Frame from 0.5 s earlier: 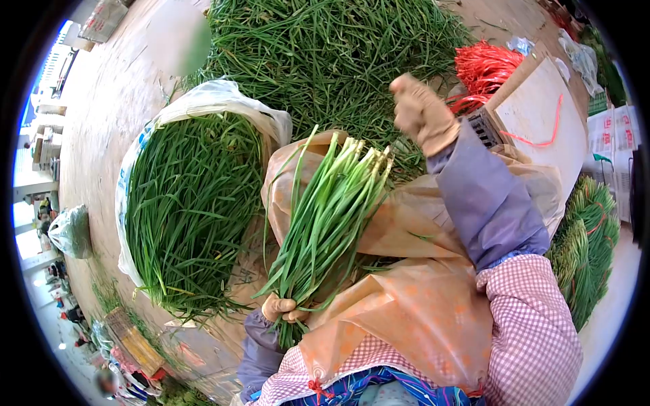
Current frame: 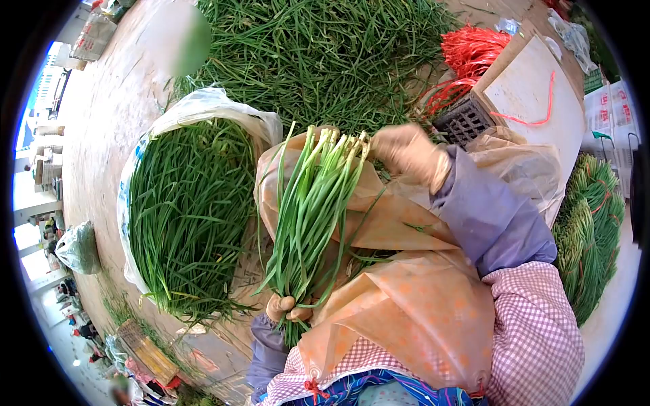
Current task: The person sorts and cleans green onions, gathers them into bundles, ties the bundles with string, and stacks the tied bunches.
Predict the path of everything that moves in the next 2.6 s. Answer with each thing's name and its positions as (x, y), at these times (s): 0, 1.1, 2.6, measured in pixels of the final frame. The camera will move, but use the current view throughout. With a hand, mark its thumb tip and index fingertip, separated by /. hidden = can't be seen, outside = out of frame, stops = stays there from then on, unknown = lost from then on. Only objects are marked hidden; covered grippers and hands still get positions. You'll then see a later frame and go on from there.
right hand: (375, 137)/(370, 145) (333, 190)/(337, 192) (337, 199)/(324, 174)

